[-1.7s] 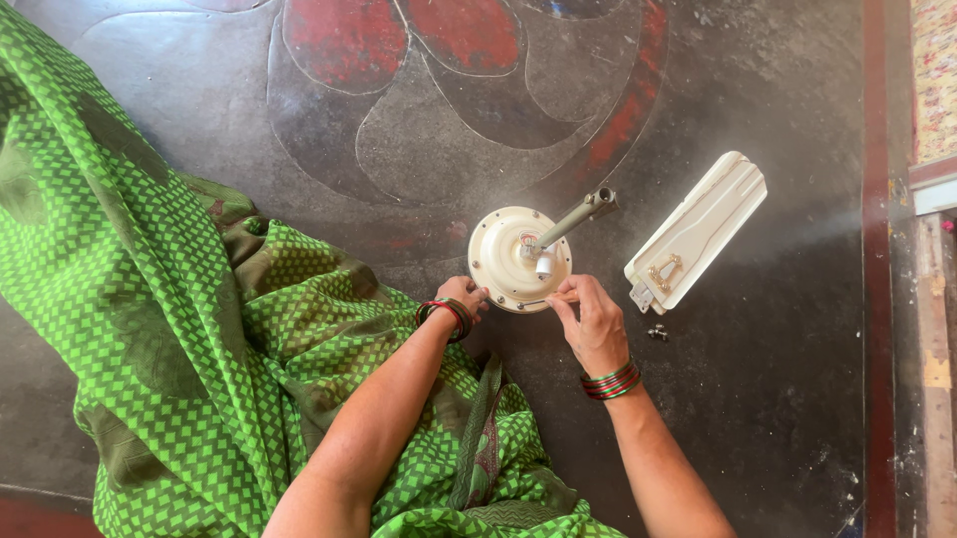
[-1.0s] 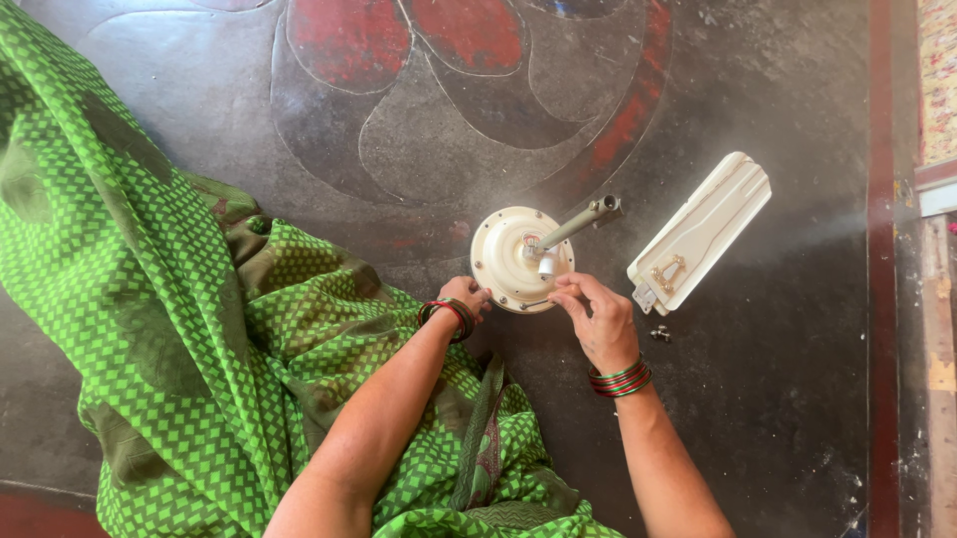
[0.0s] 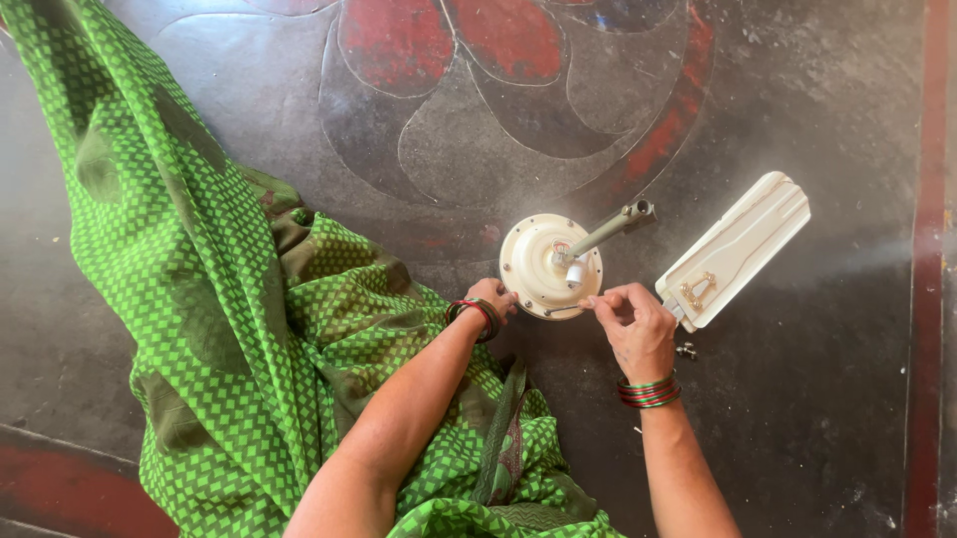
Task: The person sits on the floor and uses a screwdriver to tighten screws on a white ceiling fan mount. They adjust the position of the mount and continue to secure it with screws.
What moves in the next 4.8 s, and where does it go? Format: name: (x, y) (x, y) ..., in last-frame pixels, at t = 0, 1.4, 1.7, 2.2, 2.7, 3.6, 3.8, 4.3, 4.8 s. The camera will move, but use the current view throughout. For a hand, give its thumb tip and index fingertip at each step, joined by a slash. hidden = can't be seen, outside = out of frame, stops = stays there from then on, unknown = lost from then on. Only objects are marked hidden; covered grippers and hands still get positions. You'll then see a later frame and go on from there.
right hand: (596, 296)/(610, 299) (594, 296)/(603, 289) (598, 302)/(602, 278) (589, 303)/(599, 299) (596, 297)/(602, 287) (597, 300)/(600, 296) (601, 315)/(594, 299) (596, 298)/(616, 313) (595, 298)/(590, 284)

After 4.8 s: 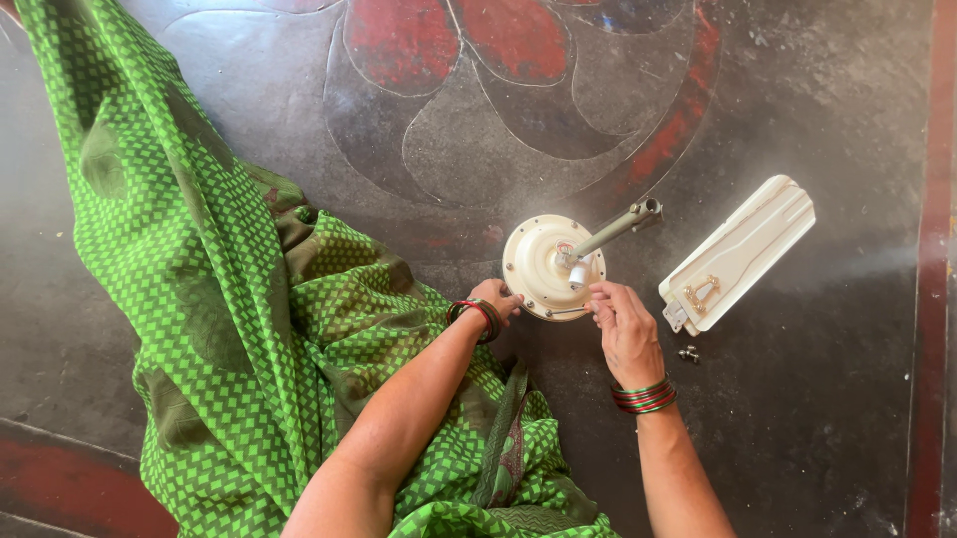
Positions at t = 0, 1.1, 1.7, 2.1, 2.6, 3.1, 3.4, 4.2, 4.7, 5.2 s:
right hand: (598, 299)/(594, 285) (605, 299)/(608, 286) (602, 295)/(620, 310) (603, 303)/(596, 284) (619, 315)/(602, 304) (600, 302)/(614, 300) (602, 303)/(609, 303) (606, 303)/(615, 300) (605, 300)/(608, 291) (603, 300)/(618, 310)

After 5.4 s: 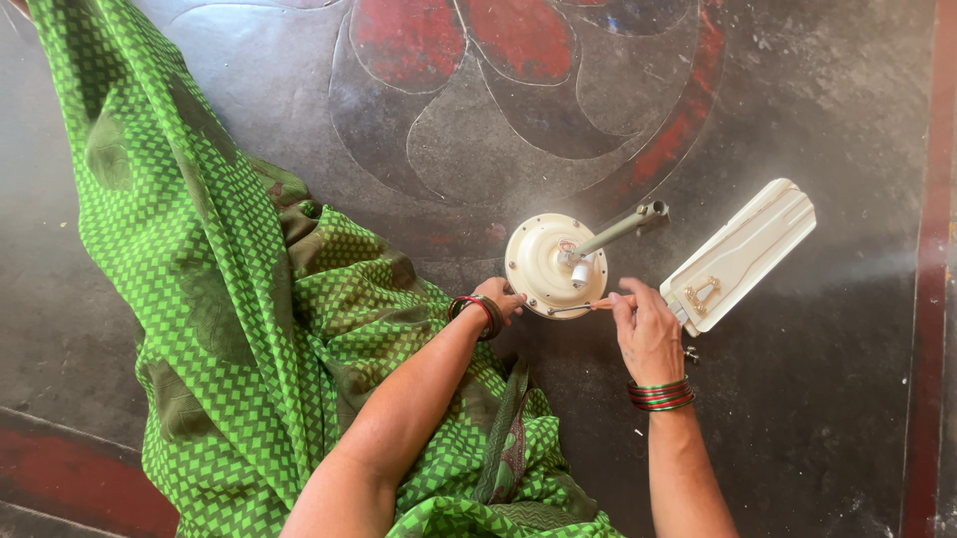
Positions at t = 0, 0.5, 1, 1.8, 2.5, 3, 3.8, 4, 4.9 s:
right hand: (616, 295)/(624, 284) (610, 311)/(603, 293) (599, 301)/(607, 281) (584, 294)/(605, 289) (574, 299)/(591, 289) (585, 305)/(597, 296) (592, 304)/(605, 294) (578, 304)/(588, 294) (573, 301)/(588, 290)

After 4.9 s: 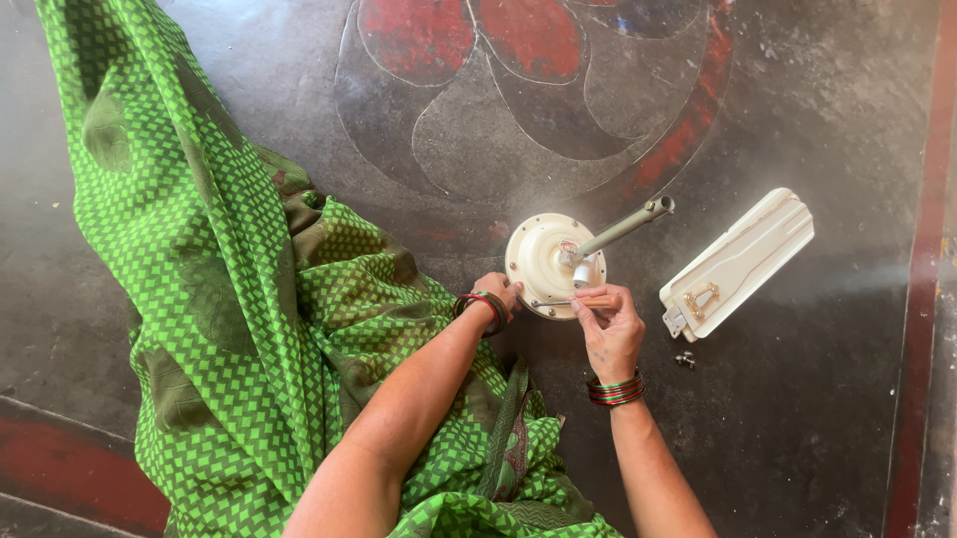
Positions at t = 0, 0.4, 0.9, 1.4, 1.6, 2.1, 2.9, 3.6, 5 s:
white ceiling fan motor with downrod: (556, 266) (556, 265) (556, 265) (554, 265) (555, 267) (558, 261) (556, 262) (557, 259) (538, 229)
orange-handled screwdriver: (577, 302) (578, 301) (574, 305) (568, 313) (564, 318) (628, 336) hidden hidden (539, 329)
small metal plate with holes: hidden hidden hidden hidden hidden (565, 423) (561, 391) (627, 314) (629, 252)
left hand: (520, 283)/(517, 294) (520, 282)/(516, 294) (521, 282)/(516, 294) (521, 284)/(517, 298) (517, 281)/(513, 293) (519, 283)/(516, 294) (527, 294)/(517, 301) (525, 290)/(514, 294) (505, 266)/(498, 246)
right hand: (575, 300)/(590, 291) (577, 300)/(592, 290) (568, 302)/(587, 297) (559, 317)/(564, 310) (552, 315)/(562, 313) (625, 342)/(621, 335) (554, 417)/(575, 400) (619, 324)/(628, 323) (558, 267)/(562, 277)

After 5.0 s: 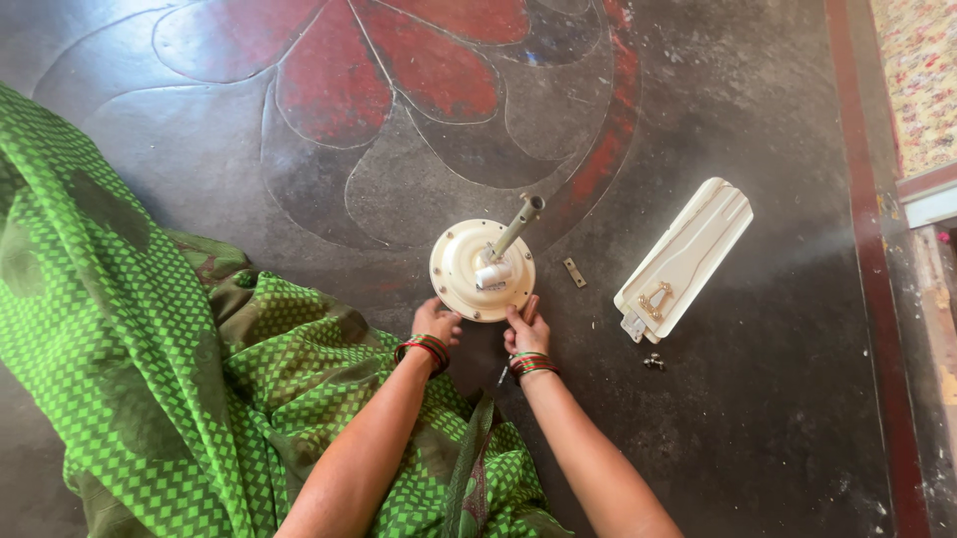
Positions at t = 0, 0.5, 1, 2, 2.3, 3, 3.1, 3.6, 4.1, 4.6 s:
orange-handled screwdriver: (505, 369) (538, 338) (544, 379) stops
small metal screw: hidden hidden hidden (650, 371) (642, 374) (552, 321) (552, 321) (566, 321) (539, 306) (508, 305)
small metal screw: hidden hidden hidden (654, 370) (645, 373) (553, 325) (552, 326) (552, 326) hidden hidden
right hand: (509, 305)/(517, 312) (531, 343)/(539, 336) (580, 368)/(581, 355) (648, 374)/(652, 364) (641, 373)/(643, 368) (551, 326)/(553, 317) (550, 326)/(553, 317) (566, 323)/(571, 319) (543, 315)/(541, 306) (510, 310)/(510, 300)

